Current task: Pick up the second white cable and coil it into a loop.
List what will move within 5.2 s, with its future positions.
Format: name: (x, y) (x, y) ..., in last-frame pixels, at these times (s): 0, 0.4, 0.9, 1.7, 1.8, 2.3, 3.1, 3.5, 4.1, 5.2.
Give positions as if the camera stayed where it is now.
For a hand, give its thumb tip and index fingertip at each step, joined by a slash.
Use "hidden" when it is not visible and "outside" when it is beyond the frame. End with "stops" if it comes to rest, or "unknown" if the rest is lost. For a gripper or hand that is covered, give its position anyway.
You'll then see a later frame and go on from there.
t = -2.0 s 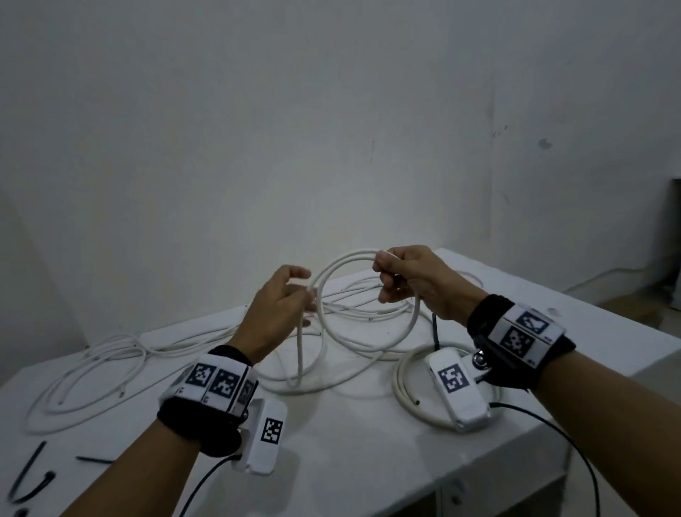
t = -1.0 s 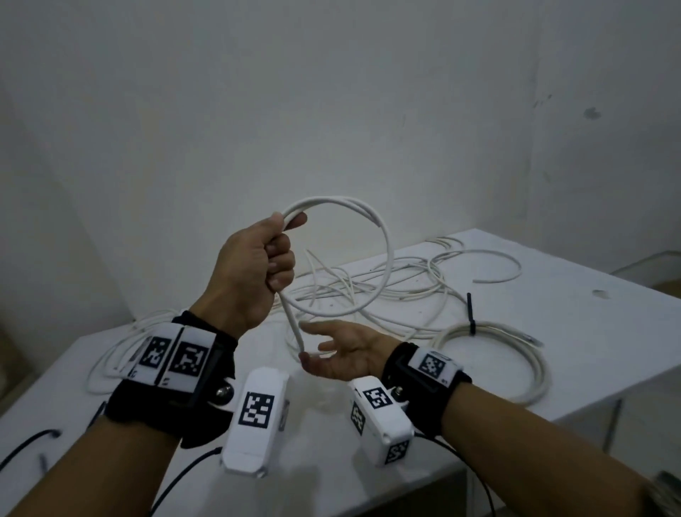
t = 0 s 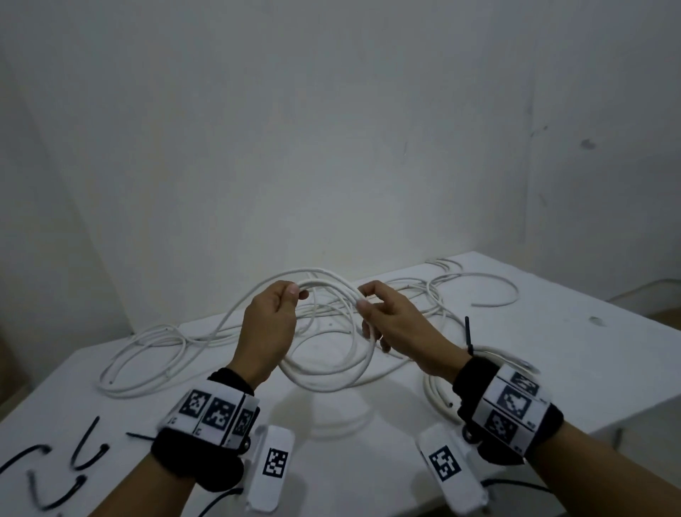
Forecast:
white cable: (325, 330) (342, 332) (351, 297) (296, 266) (277, 274) (284, 298) (383, 326) (391, 330) (366, 289) (320, 305)
left hand: (291, 280)/(306, 294) (310, 284)/(310, 260) (327, 257)/(331, 265) (249, 230)/(254, 254) (230, 238)/(236, 261) (242, 266)/(248, 285) (359, 273)/(361, 296) (375, 271)/(370, 249) (341, 235)/(333, 257) (274, 248)/(280, 271)
right hand: (356, 297)/(356, 305) (369, 306)/(364, 306) (383, 265)/(380, 268) (268, 285)/(225, 307) (277, 287)/(257, 294) (390, 244)/(376, 247) (392, 264)/(382, 271) (383, 280)/(402, 284) (374, 251)/(391, 264) (375, 326)/(375, 316)

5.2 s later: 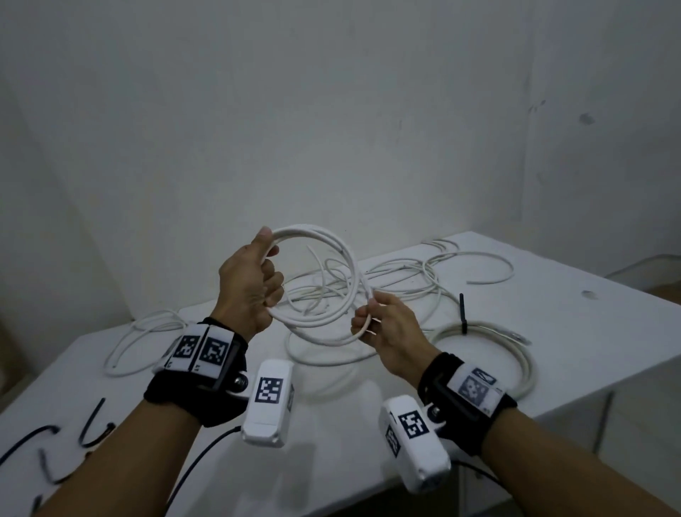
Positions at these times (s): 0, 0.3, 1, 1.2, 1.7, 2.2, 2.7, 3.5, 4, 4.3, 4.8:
white cable: (315, 284) (319, 289) (337, 304) (340, 305) (343, 319) (347, 333) (344, 306) (332, 319) (303, 383) (244, 397) (123, 411)
left hand: (267, 227)/(274, 250) (275, 235)/(281, 257) (281, 243)/(304, 264) (300, 238)/(312, 254) (308, 243)/(320, 275) (333, 258)/(331, 279) (310, 265)/(312, 288) (308, 291)/(308, 303) (314, 307)/(296, 344) (241, 319)/(225, 365) (117, 339)/(105, 361)
right hand: (370, 303)/(370, 293) (364, 292)/(351, 285) (361, 267)/(359, 282) (362, 270)/(360, 274) (353, 276)/(362, 277) (349, 283)/(356, 287) (354, 274)/(362, 280) (347, 299)/(364, 305) (281, 347)/(298, 347) (201, 367)/(231, 358) (207, 366)/(198, 358)

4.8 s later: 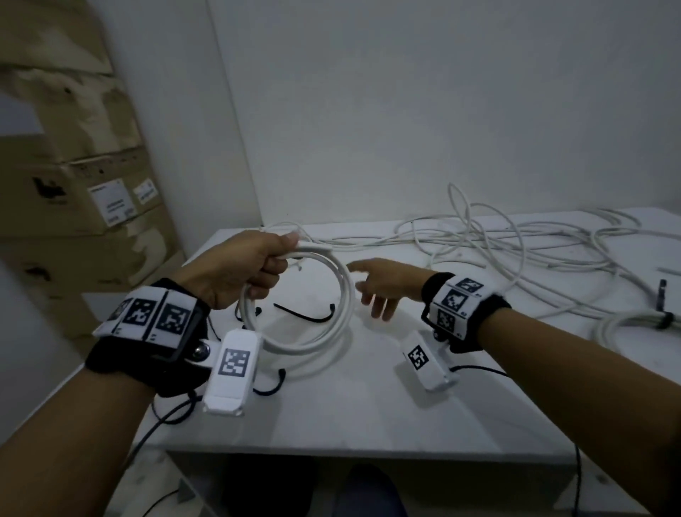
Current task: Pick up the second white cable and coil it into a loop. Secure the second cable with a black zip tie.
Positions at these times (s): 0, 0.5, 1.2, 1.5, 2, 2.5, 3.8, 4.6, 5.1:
white cable: (298, 300) (313, 291) (463, 280) (484, 303) (491, 296) (494, 283) (512, 306) (533, 316) (540, 312)
black zip tie: (306, 317) (363, 309) (509, 272) (511, 211) (539, 257) (536, 250) (536, 253) (566, 218) (554, 210)
left hand: (298, 233)/(290, 250) (311, 233)/(306, 245) (465, 202)/(456, 228) (486, 224)/(488, 243) (498, 231)/(500, 240) (497, 232)/(492, 237) (531, 231)/(529, 247) (560, 238)/(554, 250) (557, 232)/(545, 249)
right hand: (354, 281)/(341, 272) (393, 310)/(388, 316) (508, 294)/(505, 297) (509, 272)/(515, 245) (543, 237)/(567, 208) (530, 232)/(527, 213) (549, 223)/(545, 230) (597, 167)/(589, 177) (550, 203)/(550, 219)

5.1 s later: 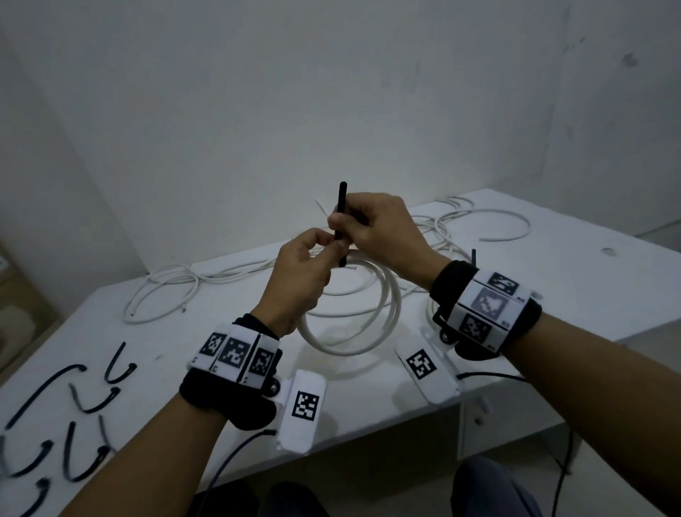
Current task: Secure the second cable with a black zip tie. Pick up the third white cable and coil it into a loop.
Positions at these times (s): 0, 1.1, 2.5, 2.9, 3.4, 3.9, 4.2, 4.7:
white cable: (349, 304) (354, 311) (375, 350) (367, 351) stops
black zip tie: (342, 219) (317, 233) (355, 298) stops
white cable: (323, 211) (323, 211) (323, 211) (323, 211) (323, 211) (341, 220) (346, 212) (352, 111)
left hand: (343, 236)/(340, 251) (329, 242)/(324, 261) (366, 378)/(373, 350) (349, 279)/(349, 280) (334, 247)/(334, 248) (331, 238)/(338, 235) (329, 240)/(332, 212) (329, 197)/(325, 196)
right hand: (334, 214)/(339, 227) (372, 260)/(384, 280) (396, 327)/(405, 313) (412, 277)/(414, 283) (369, 228)/(371, 233) (338, 236)/(351, 243) (364, 212)/(364, 217) (407, 80)/(405, 85)

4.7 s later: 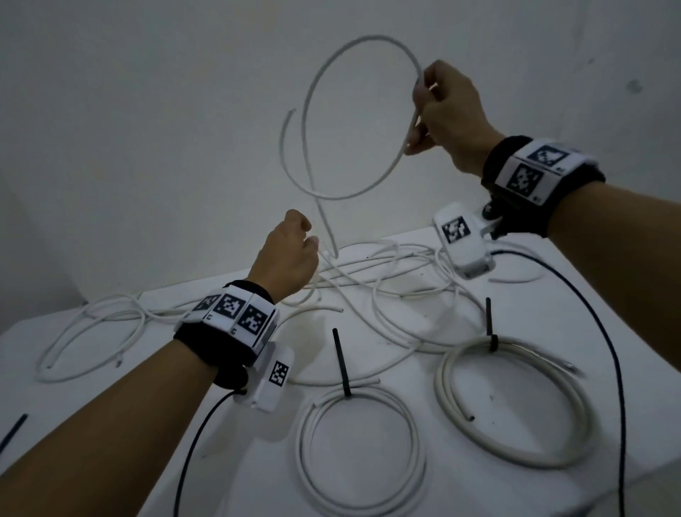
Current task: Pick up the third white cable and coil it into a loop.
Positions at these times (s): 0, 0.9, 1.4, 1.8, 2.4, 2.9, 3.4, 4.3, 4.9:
white cable: (351, 123) (370, 293) (314, 320) (314, 303) (305, 350) (308, 320) (268, 339) (281, 357) (255, 318)
left hand: (312, 231)/(307, 227) (339, 277)/(315, 232) (237, 202)/(256, 222) (234, 246)/(249, 273) (269, 243)/(280, 268) (258, 227)/(271, 252) (247, 255)/(247, 277) (254, 269)/(253, 285) (208, 247)/(193, 267)
right hand: (420, 87)/(419, 93) (416, 213)/(421, 224) (388, 298)/(387, 300) (395, 244)/(403, 260) (302, 262)/(313, 240) (263, 357)/(281, 364) (245, 325)/(279, 342) (295, 255)/(294, 285) (299, 345)/(293, 349)

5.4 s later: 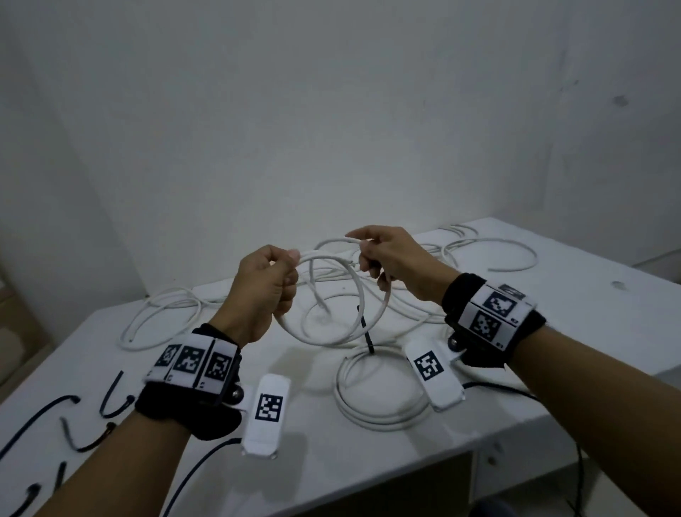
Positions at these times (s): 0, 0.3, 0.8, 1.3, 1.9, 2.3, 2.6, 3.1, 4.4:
white cable: (330, 296) (342, 296) (368, 276) (374, 286) (327, 262) (320, 277) (325, 288) (312, 313) (52, 442)
left hand: (295, 251)/(287, 263) (320, 245)/(315, 259) (356, 226)/(335, 226) (342, 221)/(360, 250) (278, 225)/(296, 241) (275, 238)/(292, 253) (286, 244)/(298, 261) (298, 254)/(307, 276) (38, 368)/outside
right hand: (363, 245)/(348, 239) (356, 246)/(337, 244) (358, 223)/(345, 226) (361, 226)/(345, 230) (345, 311)/(340, 321) (336, 317)/(328, 307) (343, 332)/(325, 314) (369, 286)/(370, 282) (154, 456)/(137, 455)

